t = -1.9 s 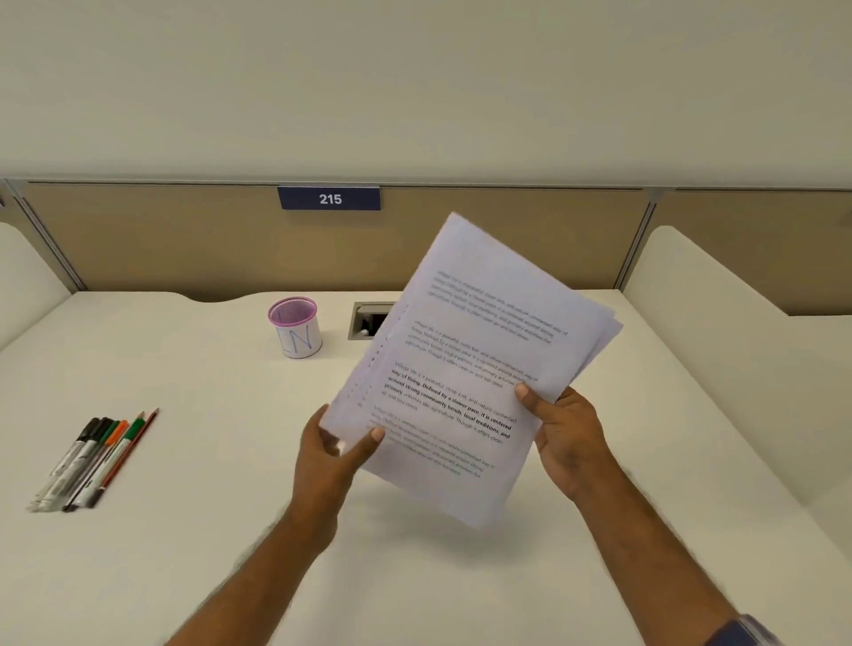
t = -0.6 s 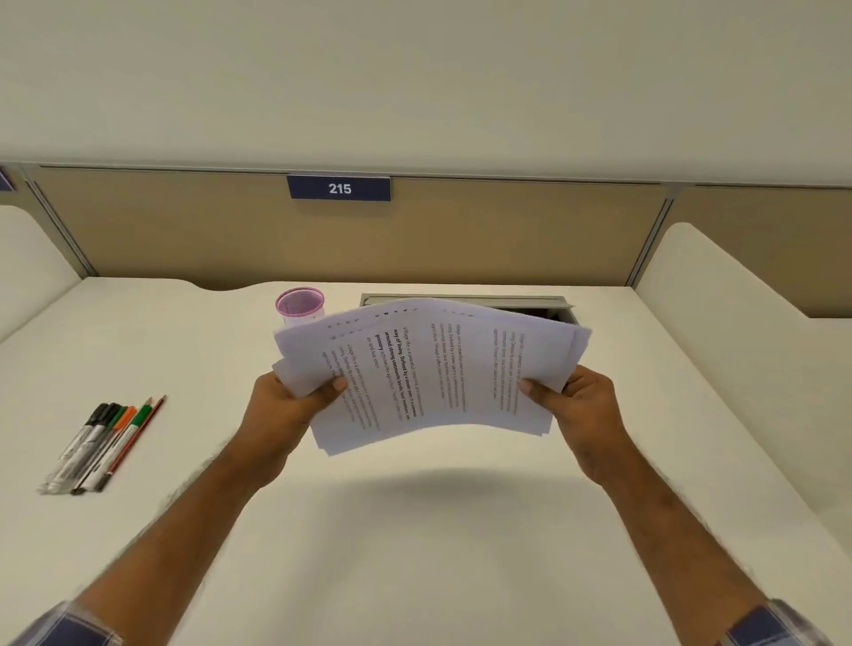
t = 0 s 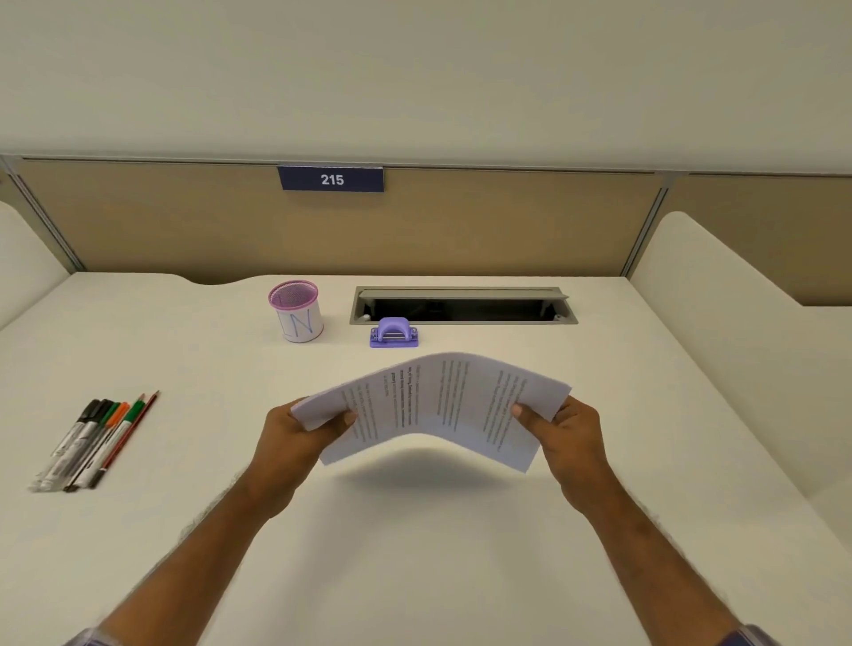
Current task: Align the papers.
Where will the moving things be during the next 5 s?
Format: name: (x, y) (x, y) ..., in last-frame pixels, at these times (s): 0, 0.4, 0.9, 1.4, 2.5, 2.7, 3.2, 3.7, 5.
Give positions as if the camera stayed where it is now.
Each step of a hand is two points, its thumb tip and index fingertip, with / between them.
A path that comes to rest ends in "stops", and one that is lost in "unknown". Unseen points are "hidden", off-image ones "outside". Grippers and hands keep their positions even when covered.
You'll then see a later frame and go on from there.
stack of printed papers: (431, 394) (435, 406) (438, 428) (434, 412) (433, 396) (434, 388) (439, 425) (439, 418) (429, 394)
left hand: (349, 412)/(350, 393) (360, 433)/(360, 419) (365, 449)/(365, 436) (355, 382)/(355, 388) (384, 385)/(397, 372) (382, 382)/(398, 376) (398, 417)/(403, 401) (403, 424)/(408, 408) (364, 402)/(371, 407)
right hand: (514, 403)/(515, 395) (513, 422)/(513, 413) (511, 441)/(515, 422) (483, 395)/(498, 333) (479, 394)/(476, 373) (476, 400)/(477, 379) (473, 414)/(478, 396) (474, 423)/(473, 411) (506, 382)/(567, 321)

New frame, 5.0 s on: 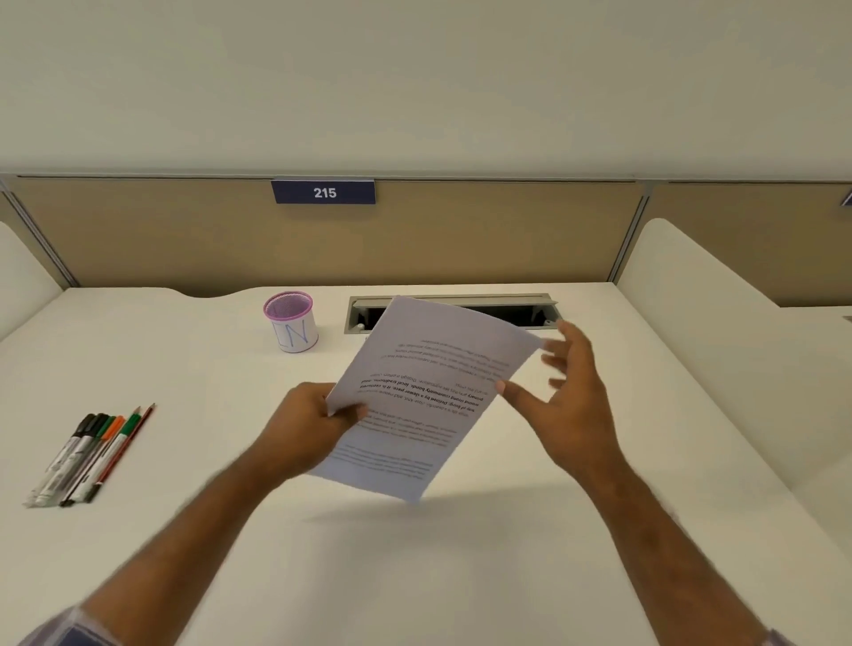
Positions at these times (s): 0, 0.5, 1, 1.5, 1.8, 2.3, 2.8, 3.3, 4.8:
stack of printed papers: (423, 397) (417, 392) (428, 388) (422, 385) (428, 414) (430, 439) (432, 440) (431, 438) (407, 418)
left hand: (360, 406)/(367, 411) (357, 381)/(366, 388) (314, 392)/(304, 346) (331, 392)/(338, 383) (347, 422)/(349, 416) (356, 447)/(354, 434) (359, 466)/(355, 447) (348, 425)/(345, 411) (371, 446)/(379, 435)
right hand: (497, 383)/(554, 323) (478, 367)/(465, 373) (514, 377)/(510, 368) (504, 390)/(506, 380) (504, 425)/(508, 409) (504, 447)/(504, 434) (500, 465)/(504, 449) (497, 464)/(499, 448) (527, 444)/(518, 437)

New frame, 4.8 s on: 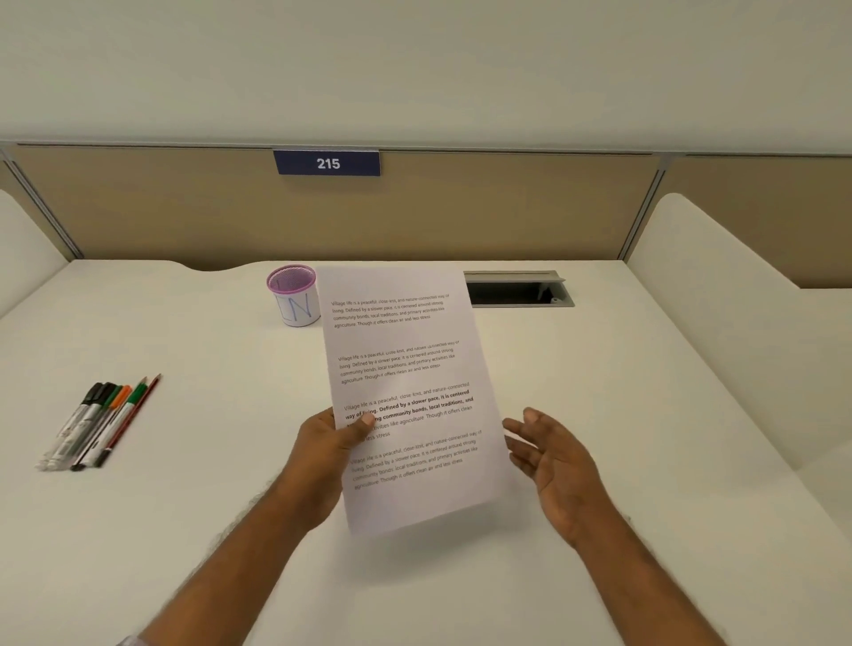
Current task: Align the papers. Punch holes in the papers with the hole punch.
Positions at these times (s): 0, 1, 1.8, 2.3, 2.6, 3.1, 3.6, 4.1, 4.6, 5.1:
stack of printed papers: (409, 392) (450, 419) (467, 412) (467, 413) (467, 414) (469, 410) (470, 429) (469, 448) (452, 454) (449, 456)
purple hole punch: (391, 316) (391, 316) (391, 316) (398, 318) (396, 320) (372, 368) (366, 446) (368, 449) (367, 450) (379, 448)
left hand: (372, 419)/(381, 408) (408, 439)/(417, 434) (384, 336)/(377, 329) (393, 315)/(397, 292) (390, 319)/(391, 307) (372, 359)/(368, 358) (365, 436)/(361, 444) (361, 428)/(352, 431) (363, 439)/(352, 456) (377, 437)/(369, 448)
right hand: (528, 419)/(520, 412) (492, 422)/(489, 417) (502, 411)/(501, 411) (503, 411)/(500, 411) (503, 411)/(501, 410) (502, 409)/(501, 410) (506, 429)/(505, 430) (510, 451)/(508, 451) (495, 457)/(494, 454) (489, 458)/(489, 456)

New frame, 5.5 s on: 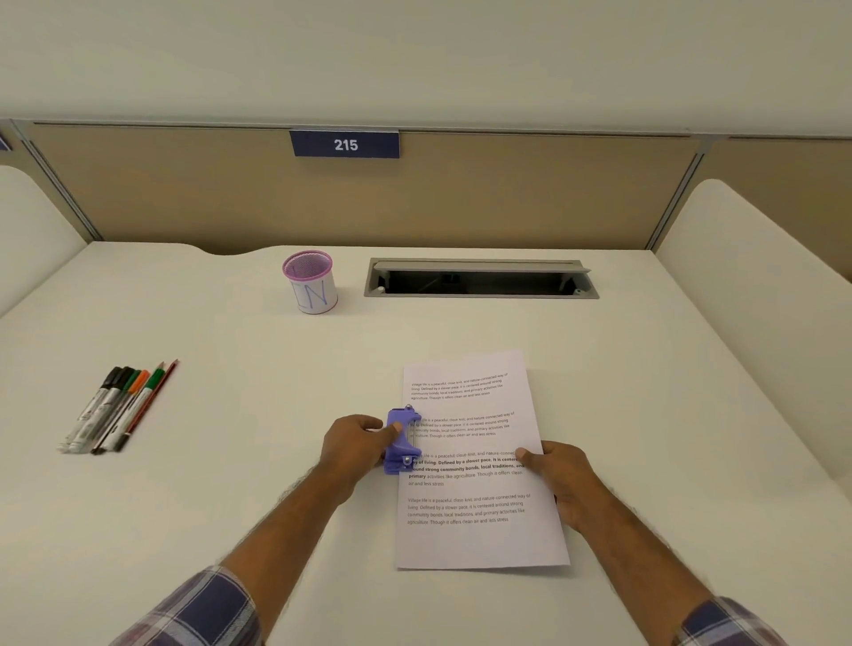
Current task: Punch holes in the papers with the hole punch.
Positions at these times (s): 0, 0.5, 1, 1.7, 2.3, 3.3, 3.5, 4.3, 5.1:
stack of printed papers: (473, 452) (473, 451) (471, 452) (473, 452) (472, 450) (473, 449) (470, 449) (516, 447) (540, 346)
purple hole punch: (402, 440) (403, 440) (406, 448) (408, 450) (407, 446) (403, 437) (403, 438) (406, 439) (436, 442)
left hand: (399, 424)/(384, 430) (385, 370)/(366, 385) (397, 379)/(383, 377) (390, 393)/(380, 378) (388, 393)/(380, 380) (387, 432)/(377, 426) (388, 430)/(376, 423) (390, 426)/(360, 419) (485, 340)/(493, 334)
right hand: (514, 454)/(513, 452) (514, 454)/(513, 452) (515, 453)/(513, 453) (514, 451)/(511, 450) (512, 451)/(510, 449) (514, 453)/(512, 453) (512, 454)/(511, 452) (557, 450)/(555, 449) (607, 368)/(598, 355)

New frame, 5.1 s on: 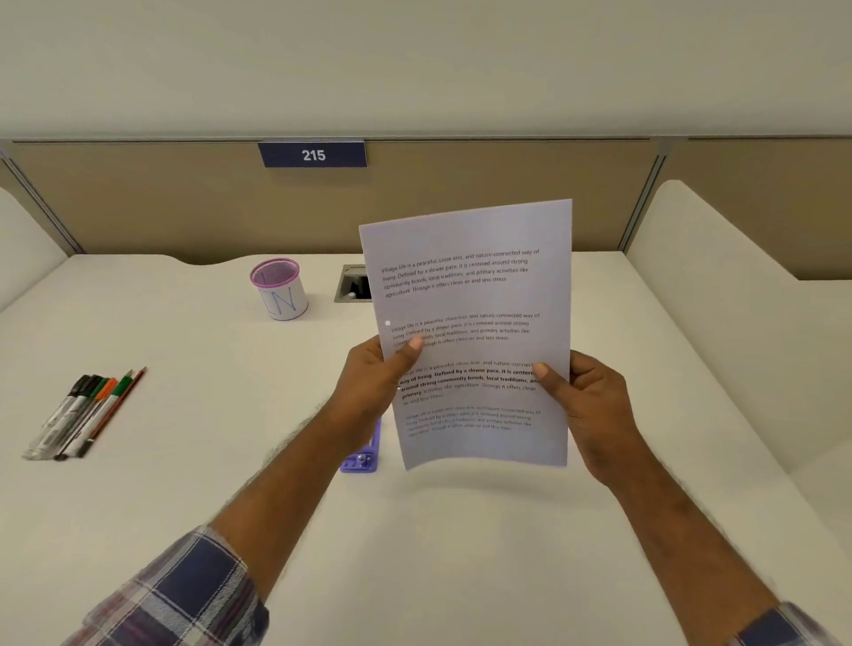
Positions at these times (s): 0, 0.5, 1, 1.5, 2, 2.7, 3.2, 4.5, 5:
stack of printed papers: (474, 344) (488, 369) (490, 381) (488, 383) (487, 372) (469, 323) (488, 350) (510, 396) (514, 409)
left hand: (420, 339)/(430, 333) (444, 365)/(449, 348) (447, 395)/(446, 381) (445, 404)/(444, 392) (440, 387)/(445, 381) (450, 363)/(440, 343) (433, 385)/(436, 384) (440, 429)/(438, 417) (428, 443)/(430, 421)
right hand: (537, 363)/(530, 351) (537, 365)/(534, 354) (526, 399)/(525, 387) (521, 407)/(517, 395) (529, 413)/(534, 391) (526, 393)/(531, 358) (546, 395)/(552, 368) (579, 420)/(588, 405) (586, 435)/(594, 414)

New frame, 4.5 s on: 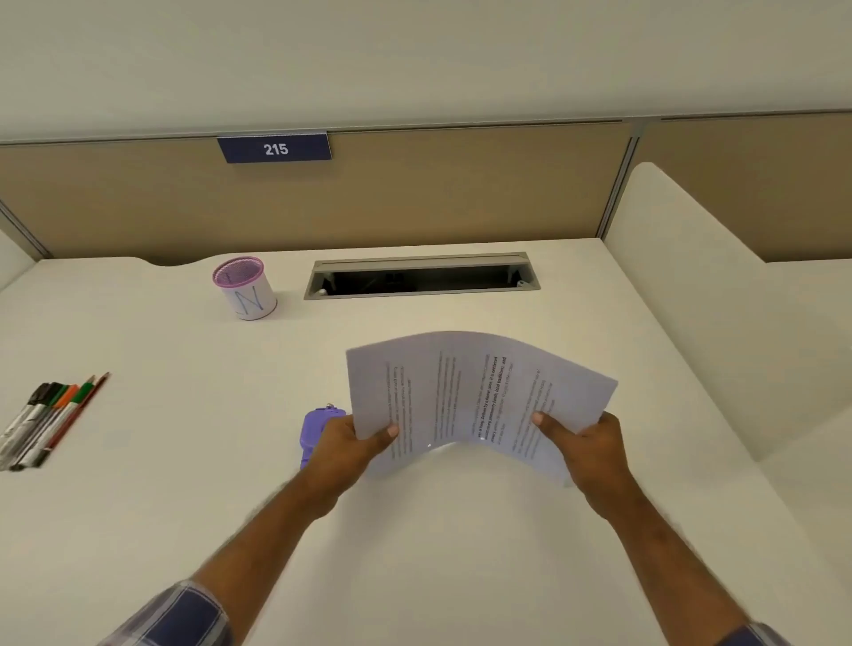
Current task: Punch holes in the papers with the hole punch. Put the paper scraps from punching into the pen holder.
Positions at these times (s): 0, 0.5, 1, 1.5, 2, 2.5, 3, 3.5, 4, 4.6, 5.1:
stack of printed papers: (466, 392) (471, 405) (473, 401) (483, 389) (472, 375) (465, 370) (494, 368) (547, 357) (591, 343) (602, 351) (601, 349)
left hand: (396, 428)/(397, 415) (386, 442)/(386, 420) (394, 442)/(386, 427) (384, 388)/(321, 380) (444, 442)/(439, 413) (407, 430)/(411, 403) (437, 409)/(448, 394) (479, 363)/(495, 364) (531, 352)/(535, 350) (548, 354)/(549, 355) (554, 347)/(543, 354)
right hand: (535, 414)/(543, 399) (542, 430)/(549, 408) (539, 442)/(543, 422) (531, 447)/(530, 416) (500, 450)/(508, 416) (574, 392)/(556, 389) (567, 393)/(562, 392) (604, 379)/(603, 374) (646, 352)/(649, 347) (657, 358)/(658, 358) (653, 351)/(669, 357)

